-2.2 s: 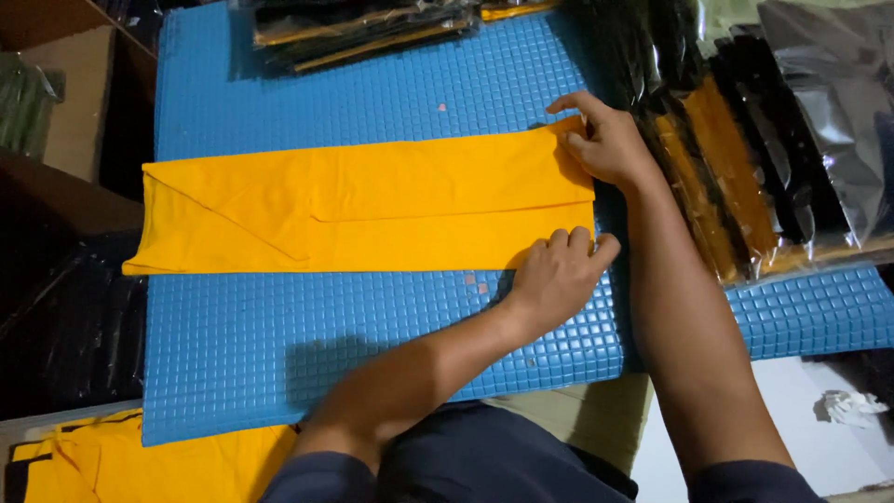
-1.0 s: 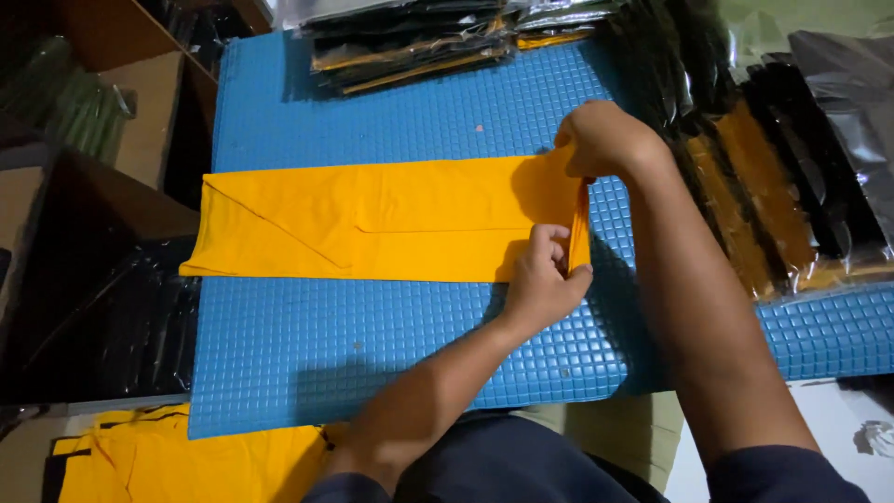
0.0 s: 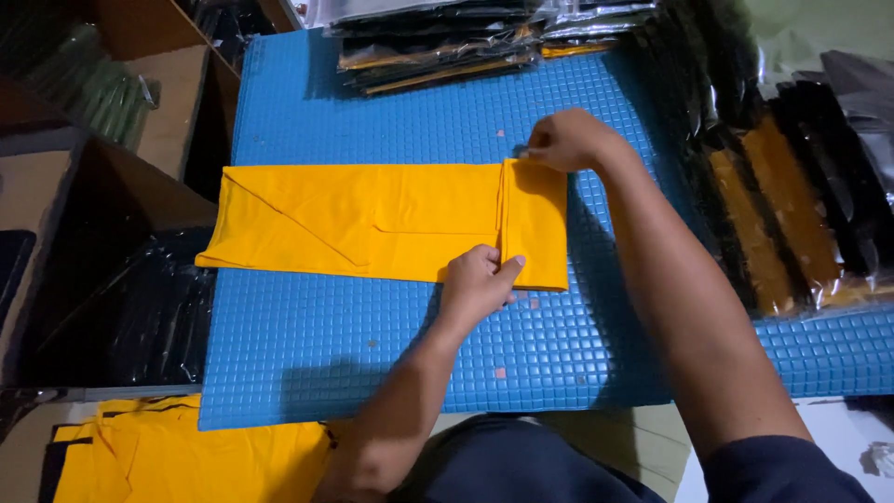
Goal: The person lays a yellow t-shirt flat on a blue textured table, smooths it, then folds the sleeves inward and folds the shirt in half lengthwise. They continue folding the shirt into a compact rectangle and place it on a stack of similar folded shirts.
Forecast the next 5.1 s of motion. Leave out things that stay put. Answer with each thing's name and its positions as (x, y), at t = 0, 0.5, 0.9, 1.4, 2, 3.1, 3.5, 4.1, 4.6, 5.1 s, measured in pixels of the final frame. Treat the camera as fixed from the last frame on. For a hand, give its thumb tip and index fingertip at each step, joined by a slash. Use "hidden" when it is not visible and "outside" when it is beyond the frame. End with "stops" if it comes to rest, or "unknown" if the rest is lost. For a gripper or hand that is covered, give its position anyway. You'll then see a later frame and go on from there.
left hand: (518, 260)/(504, 258) (479, 295)/(473, 302) (466, 315)/(455, 303) (462, 316)/(454, 304) (570, 369)/(549, 306) (553, 374)/(523, 296) (546, 370)/(522, 303) (553, 346)/(526, 300) (537, 323)/(526, 305) (558, 358)/(513, 300)
right hand: (521, 154)/(533, 153) (545, 209)/(557, 208) (538, 225)/(544, 215) (534, 222)/(542, 215) (529, 208)/(533, 200) (509, 215)/(514, 162) (534, 184)/(531, 158) (532, 266)/(511, 253) (565, 264)/(512, 251) (539, 246)/(525, 238)

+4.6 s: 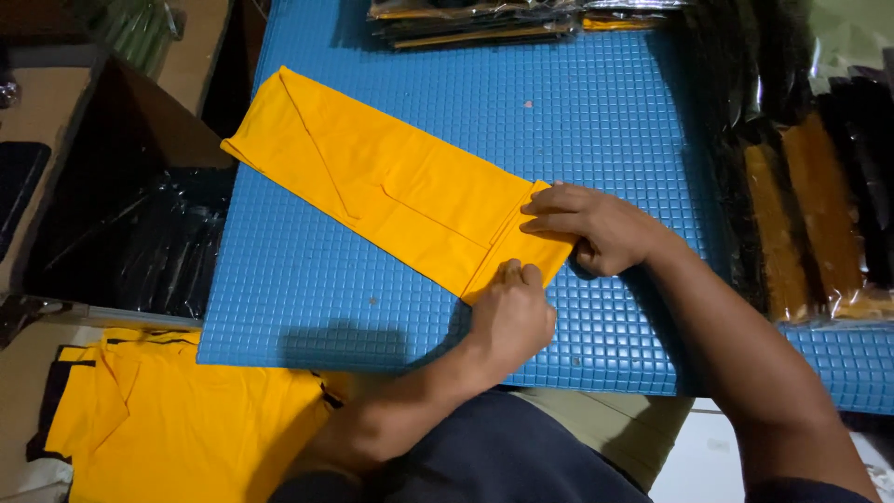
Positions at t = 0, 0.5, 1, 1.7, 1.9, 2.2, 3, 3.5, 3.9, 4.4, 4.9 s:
yellow t-shirt: (405, 193) (406, 196) (435, 201) (536, 219) (496, 195) (450, 208) (470, 241) (455, 244) (448, 239) stops
left hand: (540, 304)/(531, 284) (557, 339)/(520, 275) (554, 306)/(556, 280) (567, 258)/(594, 255) (443, 205)/(469, 206) (360, 189)/(381, 187) (378, 175)/(384, 174) (390, 188)/(382, 183) (367, 171)/(369, 172) (379, 183)/(370, 188) (364, 176)/(371, 184)
right hand: (577, 248)/(524, 227) (553, 226)/(539, 216) (598, 198)/(589, 198) (651, 95)/(634, 104) (502, 62)/(521, 86) (408, 105)/(433, 119) (490, 156)/(500, 171) (494, 165)/(498, 180) (492, 155)/(499, 164) stops

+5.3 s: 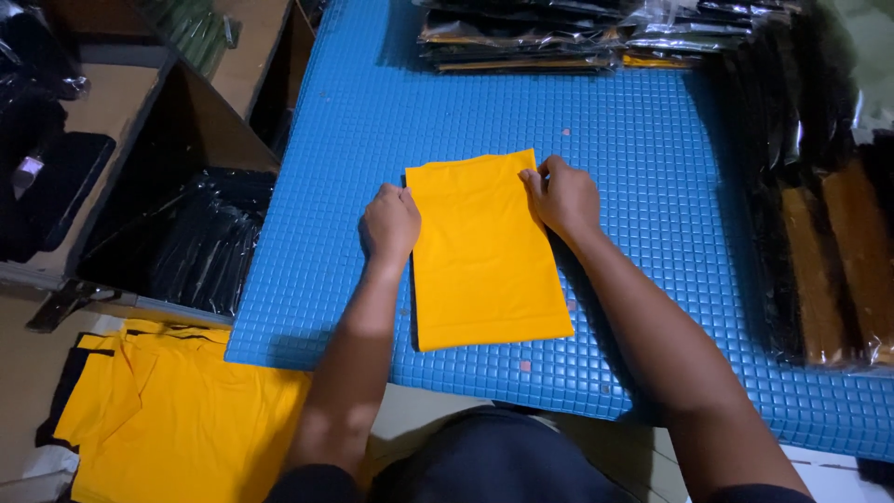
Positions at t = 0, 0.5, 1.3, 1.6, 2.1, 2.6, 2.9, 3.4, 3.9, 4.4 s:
left hand: (399, 186)/(403, 200) (451, 199)/(446, 170) (466, 245)/(449, 201) (479, 298)/(462, 252) (451, 290)/(422, 242) (409, 195)/(402, 198) (402, 205)/(404, 197) (406, 204)/(405, 204) (428, 196)/(418, 170) (458, 210)/(426, 170)
right hand: (523, 171)/(540, 177) (506, 191)/(516, 157) (495, 236)/(493, 192) (488, 303)/(484, 249) (527, 272)/(533, 225) (524, 196)/(535, 201) (528, 193)/(537, 200) (534, 193)/(536, 203) (495, 198)/(495, 170) (490, 198)/(507, 160)

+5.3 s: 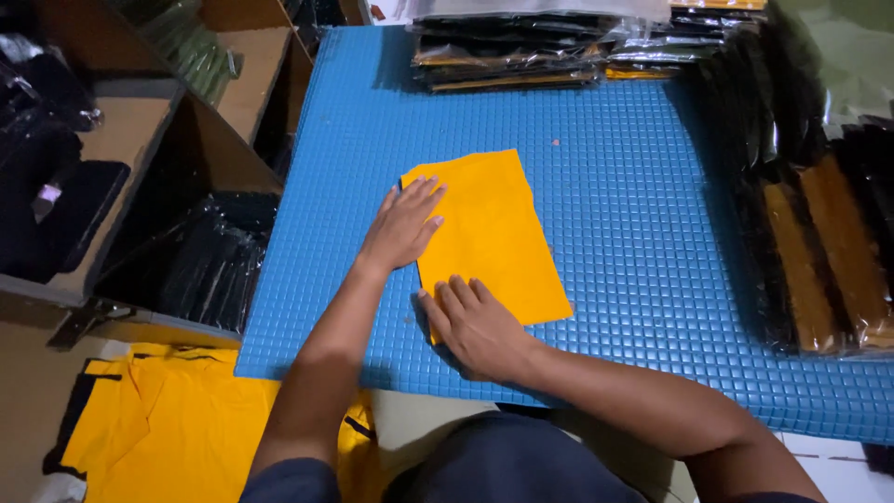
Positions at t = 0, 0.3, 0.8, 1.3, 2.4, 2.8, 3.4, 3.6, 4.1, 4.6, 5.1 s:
yellow t-shirt: (483, 245) (473, 221) (476, 204) (477, 191) (488, 256) (495, 261) (503, 244) stops
left hand: (442, 215)/(448, 188) (429, 201)/(424, 177) (429, 215)/(417, 178) (402, 212)/(405, 202) (419, 243)/(375, 242) (432, 236)/(420, 234) (442, 173)/(440, 179) (434, 176)/(429, 183) (490, 208)/(479, 170) (493, 207)/(458, 170) (497, 254)/(491, 209)
right hand: (447, 347)/(421, 296) (454, 294)/(449, 271) (484, 287)/(476, 261) (532, 237)/(520, 226) (506, 270)/(501, 224) (523, 243)/(528, 247) (537, 182)/(553, 177) (545, 173)/(552, 173) (495, 213)/(492, 178) (500, 204)/(514, 160) (499, 257)/(496, 208)

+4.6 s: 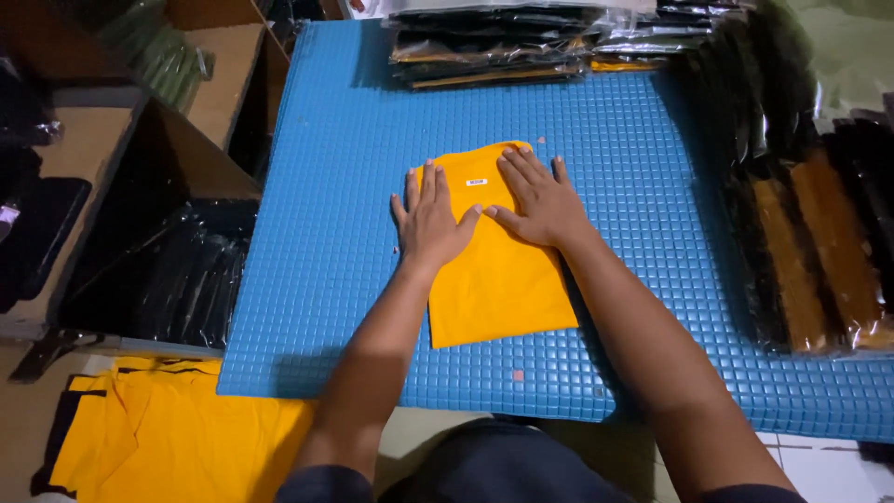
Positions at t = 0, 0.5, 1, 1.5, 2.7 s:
yellow t-shirt: (492, 247) (492, 247) (492, 247) (492, 247) (503, 271)
left hand: (478, 210)/(441, 172) (483, 259)/(476, 213) (506, 313)/(501, 262) (485, 342)/(455, 280) (477, 256)/(448, 258)
right hand: (485, 207)/(498, 160) (485, 262)/(480, 211) (495, 302)/(486, 247) (554, 316)/(540, 251) (571, 268)/(546, 204)

